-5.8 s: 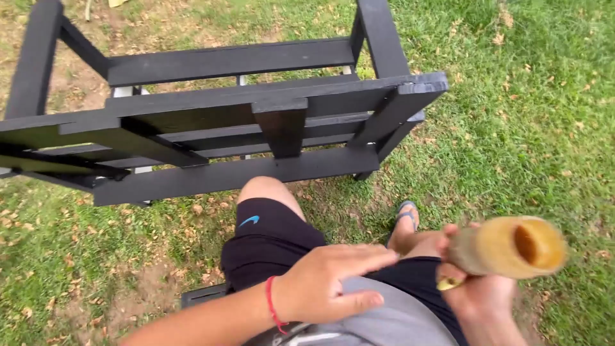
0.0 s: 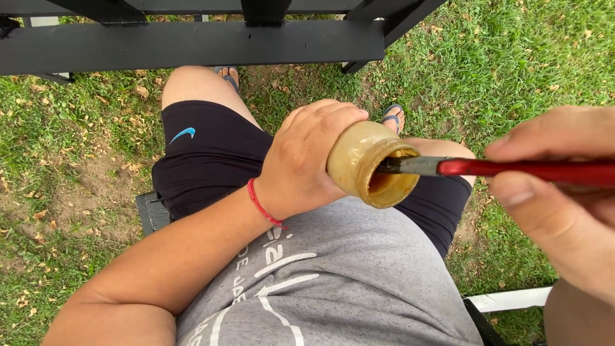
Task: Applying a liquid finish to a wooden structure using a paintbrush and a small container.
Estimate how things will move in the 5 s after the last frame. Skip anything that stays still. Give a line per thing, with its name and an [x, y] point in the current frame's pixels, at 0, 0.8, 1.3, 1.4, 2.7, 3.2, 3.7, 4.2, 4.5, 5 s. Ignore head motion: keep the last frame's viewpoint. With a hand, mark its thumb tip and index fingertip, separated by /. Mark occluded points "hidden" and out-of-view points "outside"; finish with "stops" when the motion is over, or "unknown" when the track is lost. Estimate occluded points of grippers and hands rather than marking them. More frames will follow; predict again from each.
small glass jar of varnish: [371, 163] [368, 160] [370, 142] [367, 132] [355, 82] [341, 65] [337, 58] [339, 60] [334, 54] [322, 59]
red-handled paintbrush: [509, 170] [505, 184] [501, 211] [495, 195] [416, 146] [403, 117] [413, 96] [413, 80] [435, 47] outside
left hand: [378, 164]/[363, 116] [385, 174]/[368, 115] [385, 172]/[373, 101] [386, 158]/[376, 92] [367, 99]/[360, 48] [356, 85]/[345, 30] [354, 82]/[339, 23] [351, 78]/[338, 27] [349, 76]/[334, 22] [340, 73]/[327, 32]
right hand: [498, 182]/[494, 148] [535, 180]/[511, 165] [507, 237]/[494, 219] [500, 218]/[491, 203] [424, 161]/[420, 149] [416, 133]/[404, 113] [416, 109]/[414, 92] [422, 89]/[416, 74] [442, 57]/[421, 62] outside

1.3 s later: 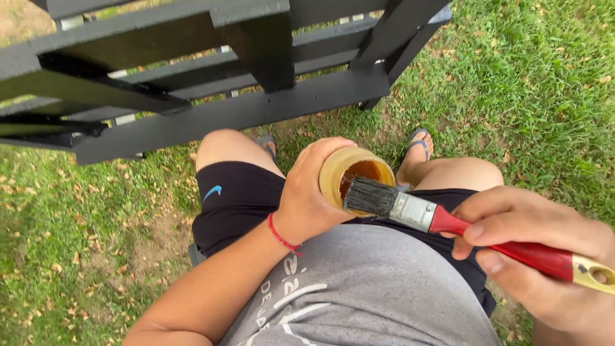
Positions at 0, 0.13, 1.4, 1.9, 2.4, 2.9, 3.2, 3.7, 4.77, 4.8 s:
small glass jar of varnish: [356, 180] [353, 171] [349, 127] [335, 114] [332, 109] [335, 110] [330, 106] [320, 112] [292, 119] [292, 120]
red-handled paintbrush: [471, 231] [467, 215] [414, 174] [399, 149] [401, 130] [394, 118] [407, 88] [355, 44] [344, 40] [344, 39]
left hand: [376, 204]/[351, 146] [376, 191]/[353, 138] [363, 139]/[348, 99] [353, 128]/[333, 87] [352, 126]/[328, 82] [349, 122]/[329, 85] [347, 121]/[325, 82] [338, 120]/[321, 90] [312, 130]/[289, 97] [312, 130]/[289, 97]
right hand: [481, 255]/[466, 239] [476, 238]/[463, 224] [424, 187]/[418, 176] [413, 162]/[400, 145] [406, 141]/[402, 127] [403, 124]/[396, 112] [415, 95]/[399, 102] [360, 52]/[350, 60] [346, 49]/[346, 57] [346, 46]/[345, 57]

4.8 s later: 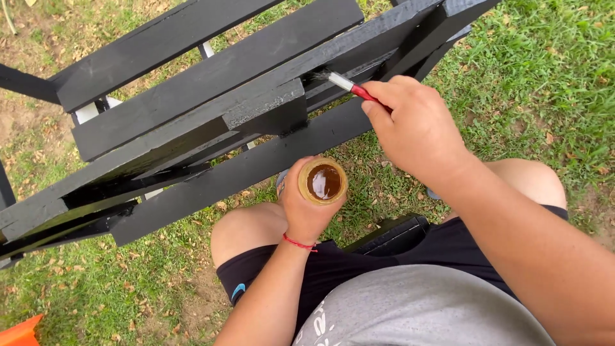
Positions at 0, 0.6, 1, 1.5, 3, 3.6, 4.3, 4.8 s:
small glass jar of varnish: [322, 181] [323, 181] [324, 180] [327, 189] [337, 176] stops
red-handled paintbrush: [365, 94] [365, 103] [363, 100] [345, 103] [331, 109] [330, 102] [347, 112] [365, 111]
left hand: [345, 186]/[314, 159] [343, 189]/[313, 156] [346, 186]/[315, 156] [354, 189]/[323, 162] [360, 182]/[333, 152] [363, 187]/[334, 151] [364, 180]/[336, 148] [359, 187]/[331, 154]
right hand: [369, 102]/[369, 111] [373, 113]/[359, 106] [369, 107]/[358, 98] [353, 104]/[339, 93] [343, 112]/[334, 103] [358, 109]/[341, 97] [372, 116]/[358, 109] [393, 118]/[377, 104]

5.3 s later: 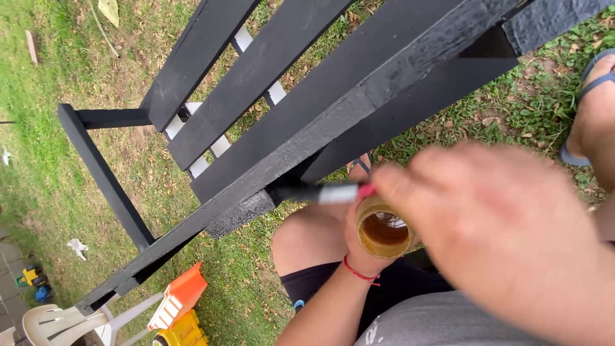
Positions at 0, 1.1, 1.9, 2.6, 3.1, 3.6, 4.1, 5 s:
red-handled paintbrush: [367, 191] [394, 167] [378, 173] [371, 191] [355, 150] [376, 135] [366, 155] [473, 147]
left hand: [397, 227]/[377, 189] [422, 235]/[382, 188] [422, 234]/[381, 186] [420, 230]/[382, 187] [425, 237]/[384, 186] [422, 237]/[382, 189] [421, 234]/[381, 189] [404, 231]/[368, 197]
right hand: [401, 201]/[392, 182] [445, 159]/[408, 141] [422, 175]/[388, 162] [403, 188]/[379, 172] [387, 170]/[362, 141] [412, 155]/[388, 125] [381, 165]/[370, 148] [473, 173]/[456, 135]

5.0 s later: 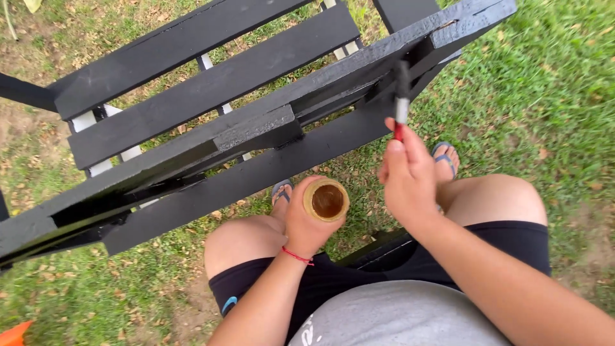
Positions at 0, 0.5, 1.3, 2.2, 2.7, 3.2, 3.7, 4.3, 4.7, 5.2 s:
small glass jar of varnish: [326, 200] [319, 195] [324, 192] [354, 196] [355, 197] [356, 203] [359, 204] [361, 196] [372, 191] [366, 185]
red-handled paintbrush: [399, 127] [341, 146] [393, 143] [516, 235] [410, 227] [390, 223] [388, 226] [441, 213] [453, 203] [459, 184]
left hand: [342, 209]/[321, 177] [334, 205]/[321, 178] [337, 207]/[315, 174] [371, 215]/[341, 176] [369, 214]/[342, 178] [372, 221]/[340, 179] [372, 220]/[343, 179] [376, 214]/[344, 172] [387, 210]/[358, 168] [383, 200]/[352, 163]
right hand: [398, 143]/[390, 120] [350, 154]/[338, 149] [398, 155]/[381, 139] [503, 262]/[526, 216] [386, 238]/[403, 206] [366, 234]/[386, 210] [365, 238]/[381, 215] [441, 217]/[441, 206] [460, 202]/[461, 194] [489, 181]/[464, 180]

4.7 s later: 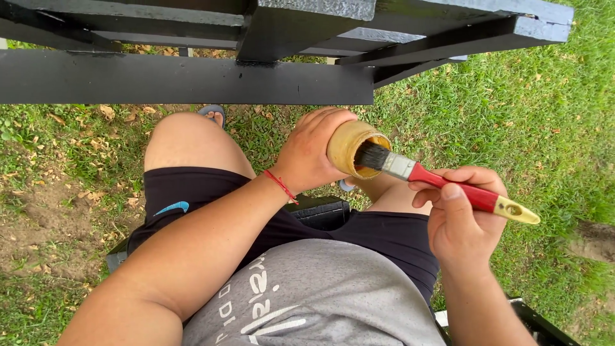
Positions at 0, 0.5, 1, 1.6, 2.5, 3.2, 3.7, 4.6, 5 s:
small glass jar of varnish: [358, 149] [357, 141] [358, 139] [350, 137] [322, 132] [314, 133] stops
red-handled paintbrush: [442, 184] [434, 171] [432, 171] [445, 113] [410, 135] [408, 97] [412, 105] [460, 92] [403, 74]
left hand: [363, 173]/[357, 120] [365, 162]/[355, 113] [364, 162]/[358, 111] [356, 162]/[350, 112] [330, 156]/[321, 109] [322, 158]/[315, 109] [322, 157]/[314, 109] [320, 157]/[313, 109] [325, 157]/[315, 106]
right hand: [450, 185]/[454, 179] [459, 176]/[440, 168] [468, 173]/[443, 166] [465, 129]/[450, 113] [409, 185]/[396, 141] [407, 121]/[407, 103] [416, 125]/[405, 114] [459, 112]/[443, 104] [393, 93]/[388, 74]

